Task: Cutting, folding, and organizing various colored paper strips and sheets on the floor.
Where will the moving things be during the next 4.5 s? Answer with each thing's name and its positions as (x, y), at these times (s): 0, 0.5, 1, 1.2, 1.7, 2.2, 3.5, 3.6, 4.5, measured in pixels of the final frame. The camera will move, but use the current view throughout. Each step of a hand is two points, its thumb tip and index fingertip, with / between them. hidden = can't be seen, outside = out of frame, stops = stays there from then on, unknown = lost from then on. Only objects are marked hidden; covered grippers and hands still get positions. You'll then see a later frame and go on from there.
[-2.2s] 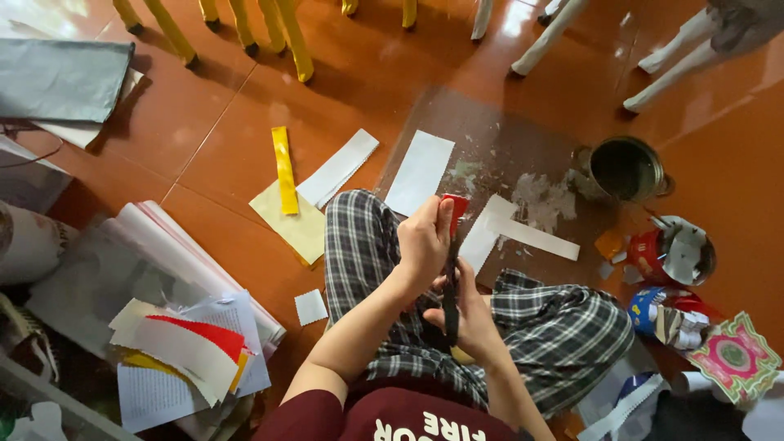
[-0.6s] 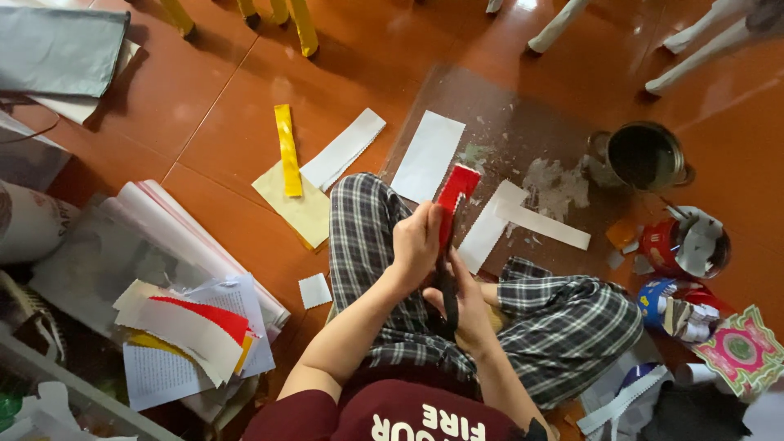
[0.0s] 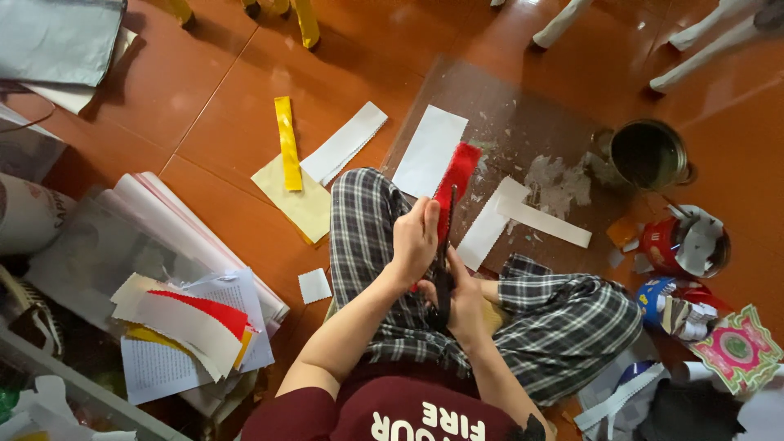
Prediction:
red foil strip: (452, 190) (448, 176) (439, 197) (445, 179) (440, 200) (444, 195) (433, 196) (431, 196) (426, 201)
left hand: (437, 202)/(435, 220) (431, 195)/(430, 216) (436, 196)/(430, 217) (428, 192)/(429, 216) (431, 200)/(426, 220) (432, 203)/(429, 225) (424, 188)/(423, 212) (423, 186)/(425, 213) (420, 194)/(420, 213)

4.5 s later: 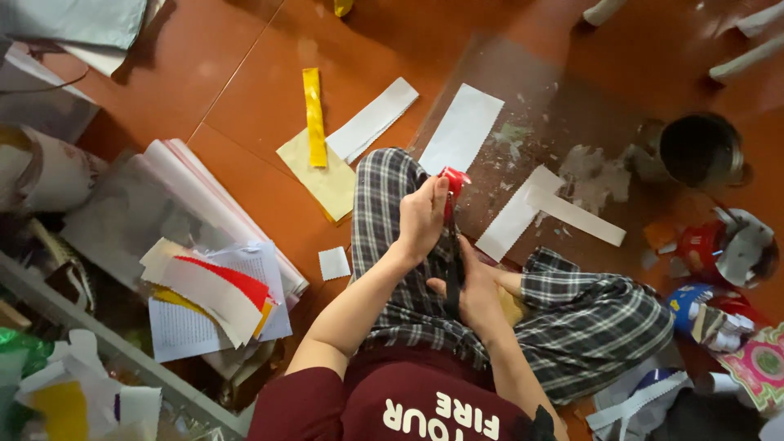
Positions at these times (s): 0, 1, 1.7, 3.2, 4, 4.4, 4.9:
red foil strip: (452, 187) (332, 113) (293, 114) (298, 132) stops
black scissors: (453, 263) (503, 281) (571, 224) (551, 224) (554, 206) stops
long white paper strip: (372, 120) (372, 120) (372, 120) (368, 129) (201, 292) (220, 291) (226, 290)
stack of colored paper strips: (208, 290) (208, 290) (208, 290) (208, 290) (208, 290) (219, 295) (226, 292)
printed text sheet: (192, 326) (192, 326) (192, 326) (192, 326) (192, 326) (192, 326) (249, 281)
left hand: (446, 180)/(445, 200) (321, 125)/(314, 95) (313, 142)/(310, 132) (358, 136)/(357, 129) (211, 303)/(195, 295) (228, 290)/(189, 327) (231, 294)/(209, 316)
right hand: (420, 282)/(453, 233) (486, 293)/(493, 261) (547, 235)/(573, 226) (533, 230)/(555, 218) (541, 211)/(561, 202) (541, 210)/(557, 203) (540, 215)/(555, 211)

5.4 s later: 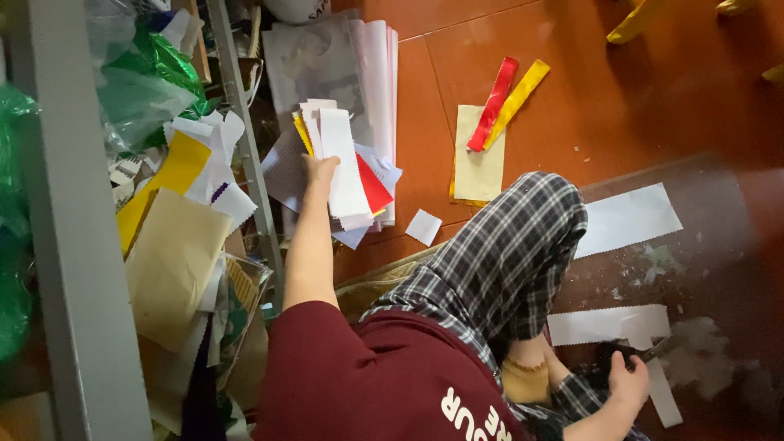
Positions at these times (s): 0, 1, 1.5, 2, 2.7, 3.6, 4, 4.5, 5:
black scissors: (630, 354) (621, 346) (620, 345) (667, 397) stops
stack of colored paper strips: (345, 165) (350, 159) (341, 136) (557, 262) (606, 315) (640, 320) (650, 323) (652, 327) (659, 328)
left hand: (336, 159)/(316, 155) (343, 156)/(329, 139) (341, 148)/(340, 137) (497, 271)/(515, 244) (495, 295)/(537, 253) (517, 305)/(510, 309) (526, 304)/(517, 304) (527, 299)/(518, 301) (511, 307)/(535, 288)
right hand: (618, 351)/(632, 358) (608, 346)/(620, 349) (610, 348)/(630, 352) (531, 318)/(541, 289) (587, 335)/(594, 330) (560, 334)/(564, 334) (564, 325)/(570, 332) (562, 325)/(573, 331) (526, 343)/(530, 348)

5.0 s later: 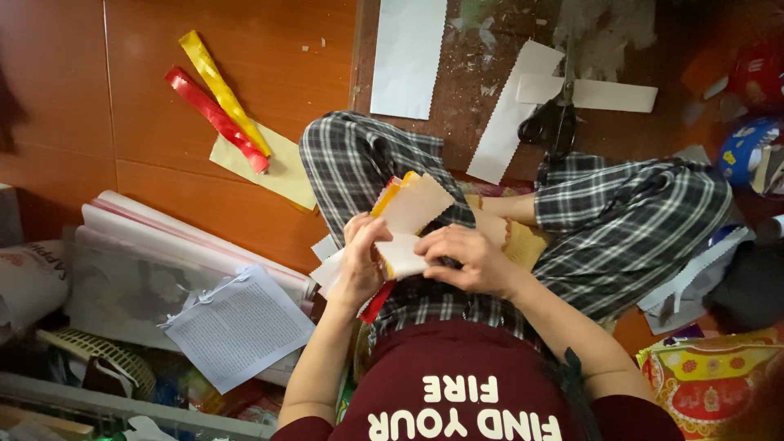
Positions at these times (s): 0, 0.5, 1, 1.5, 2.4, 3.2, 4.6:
stack of colored paper strips: (394, 235) (394, 238) (394, 239) (395, 241) (394, 228) (390, 228) (380, 248)
white-backed yellow paper strip: hidden (436, 211) (473, 85) stops
white-backed yellow paper strip: hidden hidden hidden (409, 214) (497, 102) (474, 94) (465, 105)
left hand: (396, 246)/(381, 221) (397, 242)/(402, 249) (398, 241)/(401, 249) (396, 241)/(398, 248) (397, 238)/(395, 214) (385, 232)/(381, 189) (387, 269)/(377, 262)
right hand: (423, 268)/(431, 264) (463, 193)/(465, 200) (523, 130)/(549, 111) (440, 223)/(435, 222) (552, 118)/(543, 121) (523, 117)/(512, 127) (531, 147)/(547, 144)

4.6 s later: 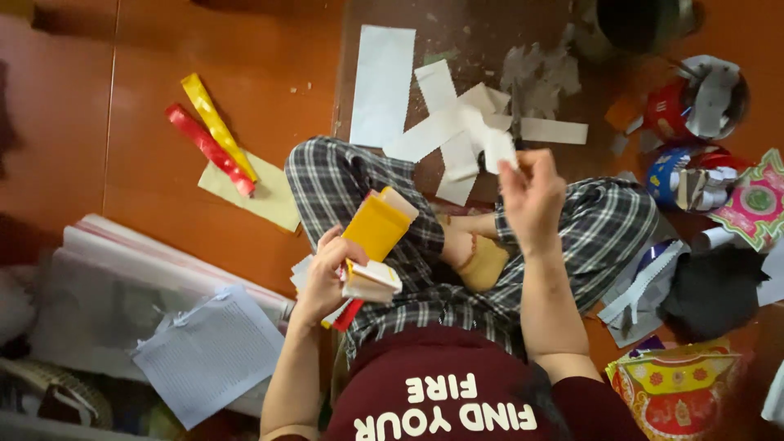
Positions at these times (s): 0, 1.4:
left hand: (373, 275)/(363, 268) (362, 253)/(355, 229)
right hand: (496, 162)/(510, 160) (392, 244)/(399, 201)

